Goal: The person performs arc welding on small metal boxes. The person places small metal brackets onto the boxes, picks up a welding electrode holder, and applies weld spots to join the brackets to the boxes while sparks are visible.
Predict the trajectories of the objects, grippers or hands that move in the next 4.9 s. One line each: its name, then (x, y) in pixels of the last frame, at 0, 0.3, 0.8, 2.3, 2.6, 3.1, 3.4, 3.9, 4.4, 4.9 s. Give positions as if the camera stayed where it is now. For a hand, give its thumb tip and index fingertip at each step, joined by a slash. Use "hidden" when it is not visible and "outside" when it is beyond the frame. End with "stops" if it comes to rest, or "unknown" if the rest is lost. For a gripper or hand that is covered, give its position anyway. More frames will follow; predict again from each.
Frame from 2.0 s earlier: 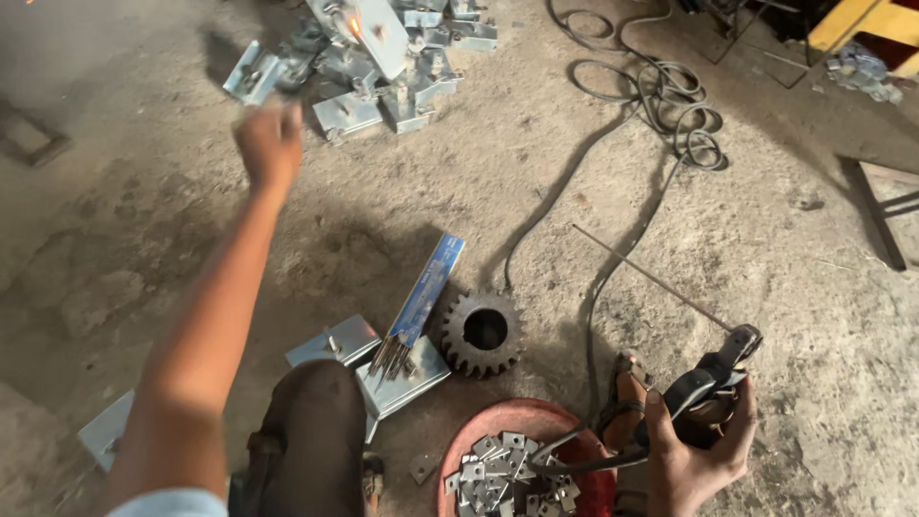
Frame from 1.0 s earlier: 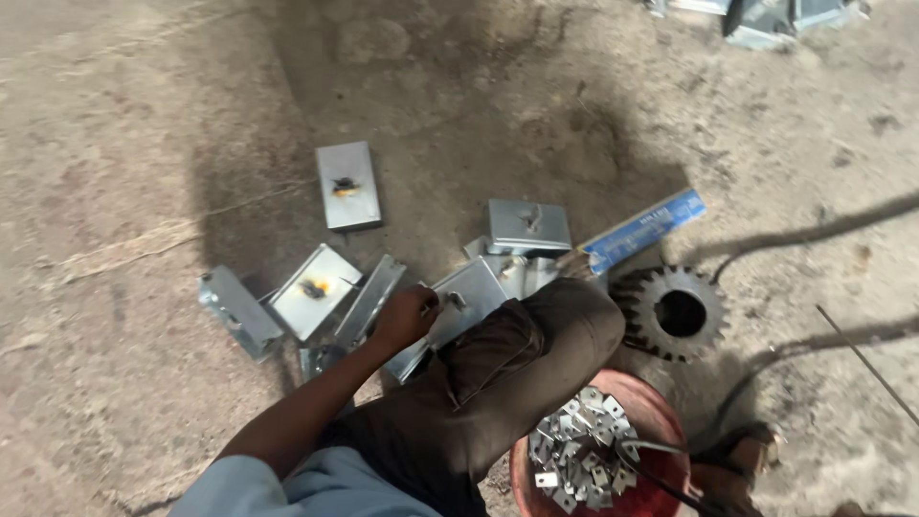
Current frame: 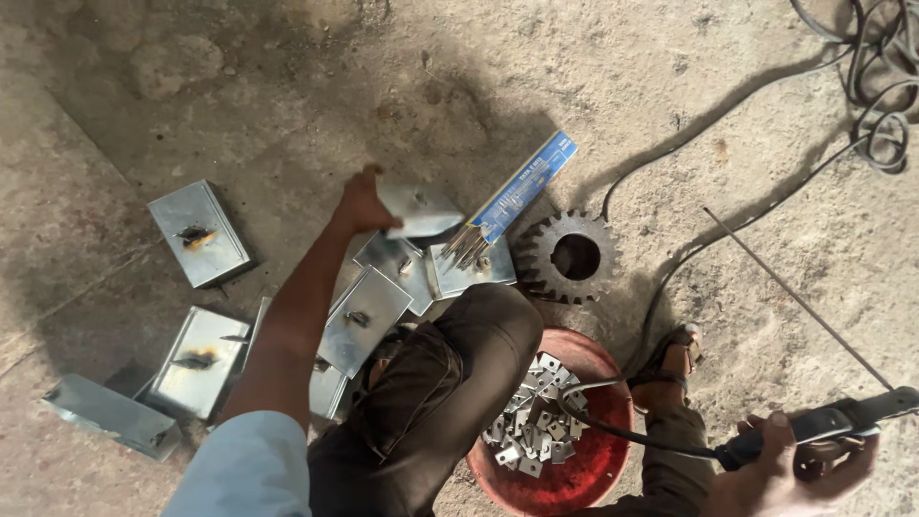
black welding electrode holder with rod: (811, 428) (836, 472) outside outside outside outside outside outside (762, 467) (678, 405)
galvanized metal box: (418, 210) (415, 184) (485, 231) (577, 297) (574, 276) stops
small metal bracket with hole: hidden hidden hidden hidden hidden hidden hidden (524, 390) (569, 239) (566, 236)
left hand: (400, 225)/(380, 168) (410, 197)/(371, 133) (418, 246)/(338, 167) (581, 349)/(540, 319) (583, 339)/(542, 300) (496, 394)/(499, 383) (509, 408)/(514, 384) (529, 394)/(525, 392) (558, 239)/(558, 231) (564, 222)/(557, 212)
right hand: (772, 423)/(861, 429) (796, 473)/(872, 482) (827, 496)/(788, 487) outside outside outside outside outside (726, 453)/(801, 470) (622, 397)/(711, 411)

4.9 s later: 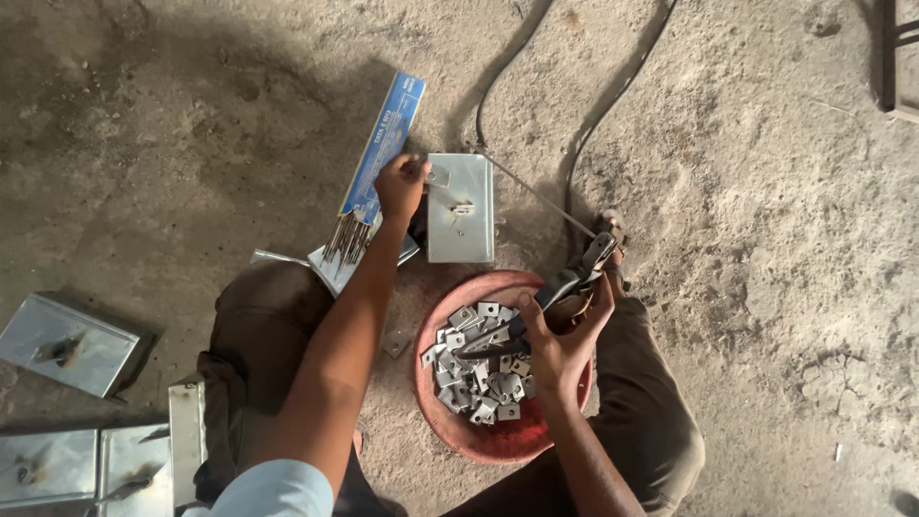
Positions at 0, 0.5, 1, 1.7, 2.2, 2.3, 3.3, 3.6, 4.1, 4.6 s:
black welding electrode holder with rod: (570, 281) (557, 276) (558, 278) (542, 275) (550, 274) (549, 275) (552, 277) (576, 273) (603, 270) (602, 266)
galvanized metal box: (461, 208) (461, 208) (461, 208) (461, 208) (461, 208) (461, 208) (461, 208) (461, 208) (461, 208) (437, 204)
small metal bracket with hole: (435, 175) (426, 166) (420, 157) hidden hidden hidden hidden (424, 163) (419, 160) (421, 151)
left hand: (425, 164)/(416, 156) (418, 172)/(414, 176) (412, 166)/(407, 165) (409, 165)/(407, 166) (407, 168)/(405, 171) (406, 167)/(405, 170) (409, 169)/(405, 174) (408, 167)/(405, 173) (396, 172)/(389, 184) (417, 220)/(420, 242)
right hand: (522, 300)/(599, 272) (512, 297)/(587, 266) (517, 299)/(586, 268) (501, 301)/(572, 266) (512, 303)/(571, 264) (511, 302)/(570, 267) (520, 299)/(571, 269) (541, 291)/(599, 265) (561, 285)/(634, 262) (552, 288)/(632, 260)

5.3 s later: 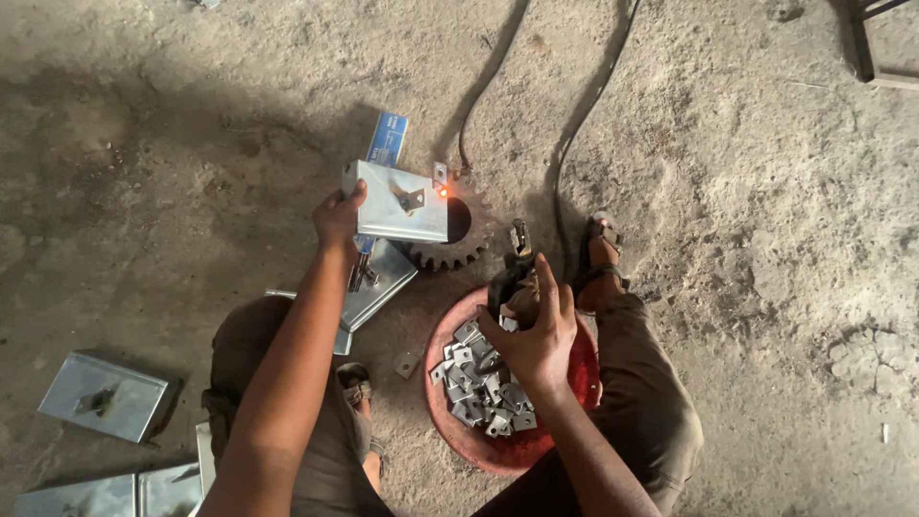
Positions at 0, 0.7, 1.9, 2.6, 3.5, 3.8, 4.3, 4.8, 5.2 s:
black welding electrode holder with rod: (514, 267) (495, 270) (495, 264) (499, 262) (587, 262) (694, 287) (737, 304) (753, 303) (788, 329)
galvanized metal box: (398, 203) (405, 204) (402, 200) (399, 200) (397, 205) (436, 246) (456, 244) (463, 232) (463, 232)
small metal bracket with hole: (439, 177) hidden hidden hidden hidden (487, 275) (493, 280) (503, 268) (503, 268)
left hand: (363, 187)/(363, 190) (364, 186)/(363, 184) (361, 188)/(359, 188) (358, 189)/(359, 195) (372, 191)/(348, 214) (435, 218)/(422, 209) (437, 175)/(422, 174) (492, 389)/(499, 386) (498, 386)/(498, 385)
right hand: (486, 313)/(544, 256) (472, 310)/(523, 251) (470, 303)/(520, 247) (470, 300)/(526, 245) (541, 277)/(625, 247) (642, 291)/(742, 288) (691, 300)/(785, 292) (706, 303)/(789, 304) (756, 325)/(837, 330)

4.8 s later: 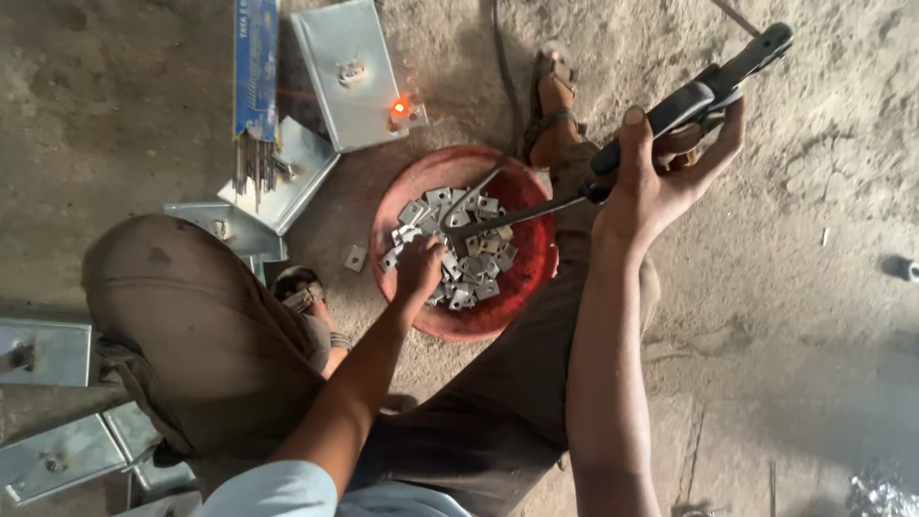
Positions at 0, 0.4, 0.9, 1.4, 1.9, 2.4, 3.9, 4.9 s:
black welding electrode holder with rod: (686, 106) (724, 132) (721, 132) (719, 131) (599, 91) (458, 107) (445, 104) (441, 106)
small metal bracket with hole: hidden hidden hidden (436, 219) (323, 82) (311, 27) (307, 12) hidden
left hand: (435, 253)/(441, 249) (442, 249)/(442, 248) (437, 252)/(442, 230) (435, 225)/(434, 218) (304, 98)/(299, 89) (310, 48)/(296, 37) (290, 25)/(287, 23) (296, 28)/(293, 25)
right hand: (633, 117)/(728, 99) (687, 134)/(778, 124) (682, 135)/(776, 120) (684, 135)/(767, 117) (553, 110)/(638, 68) (418, 140)/(501, 72) (404, 150)/(481, 78) (411, 157)/(467, 79)

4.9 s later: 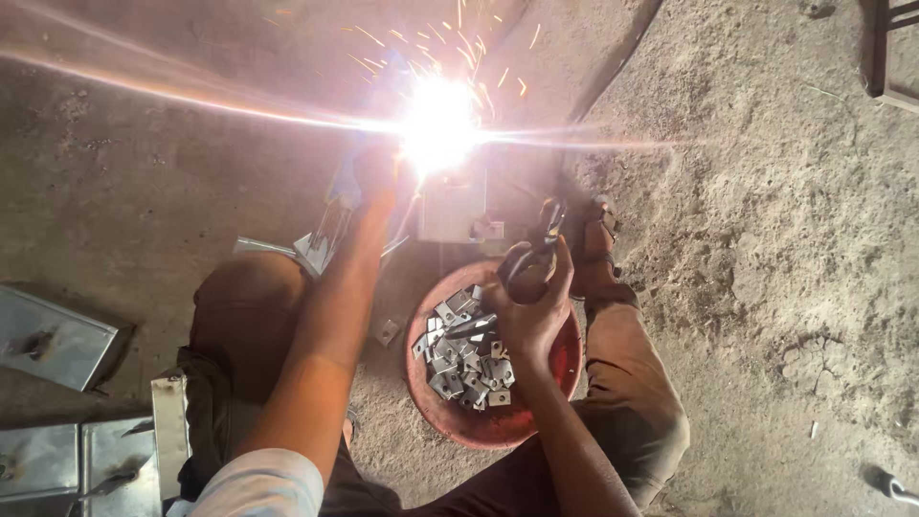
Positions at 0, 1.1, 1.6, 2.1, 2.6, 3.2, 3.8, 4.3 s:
black welding electrode holder with rod: (533, 250) (543, 249) (539, 249) (536, 248) (566, 248) (590, 249) (591, 260) (517, 261)
galvanized metal box: (452, 190) (452, 190) (452, 190) (452, 190) (452, 190) (452, 190) (435, 187) (375, 173)
small metal bracket with hole: (488, 230) (488, 230) (488, 230) (488, 230) (488, 230) (488, 230) (457, 207) (337, 208)
small metal bracket with hole: hidden (419, 145) (418, 146) (417, 146) (416, 146) (411, 136) (484, 164) (421, 147)
left hand: (408, 149)/(405, 145) (398, 151)/(398, 145) (402, 147)/(397, 146) (406, 148)/(406, 147) (402, 153)/(399, 147) (390, 212)/(401, 229) (427, 188)/(414, 150) (341, 121)/(329, 127)
right hand: (495, 279)/(560, 238) (502, 270)/(570, 241) (505, 267)/(566, 236) (504, 267)/(565, 239) (529, 266)/(601, 237) (549, 258)/(626, 241) (552, 275)/(634, 257) (478, 291)/(552, 251)

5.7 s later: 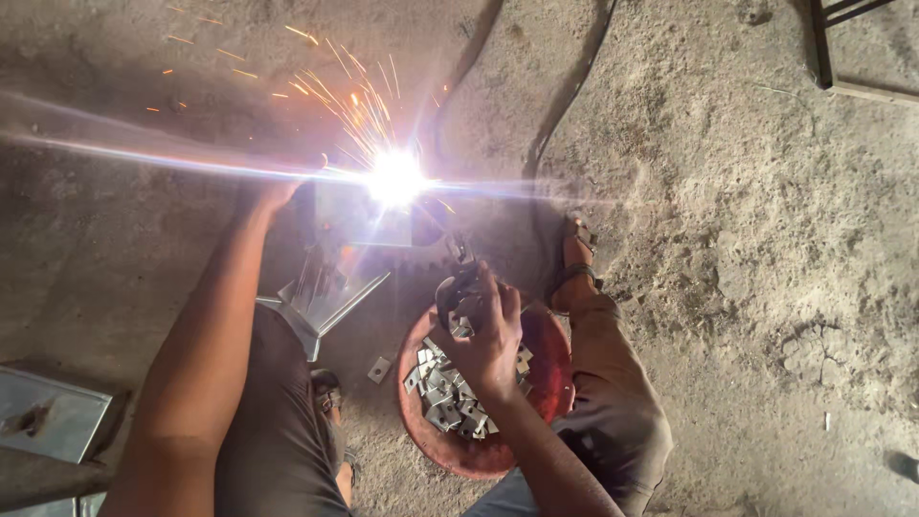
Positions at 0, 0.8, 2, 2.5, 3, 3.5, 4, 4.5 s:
black welding electrode holder with rod: (459, 280) (466, 276) (468, 275) (518, 270) (566, 265) (625, 284) (609, 307) (575, 295)
galvanized metal box: (363, 210) (362, 208) (365, 210) (356, 218) (413, 294) outside (227, 18) (227, 18)
left hand: (320, 159)/(304, 144) (319, 158)/(312, 155) (314, 168)/(304, 167) (320, 178)/(315, 176) (411, 289)/(398, 284) outside (154, 345)/(131, 327) (248, 478)/(245, 458)
right hand: (438, 317)/(485, 260) (444, 311)/(493, 261) (445, 308)/(464, 284) (473, 293)/(548, 253) (526, 283)/(598, 263) (588, 289)/(660, 281) (574, 311)/(645, 298) (547, 303)/(605, 286)

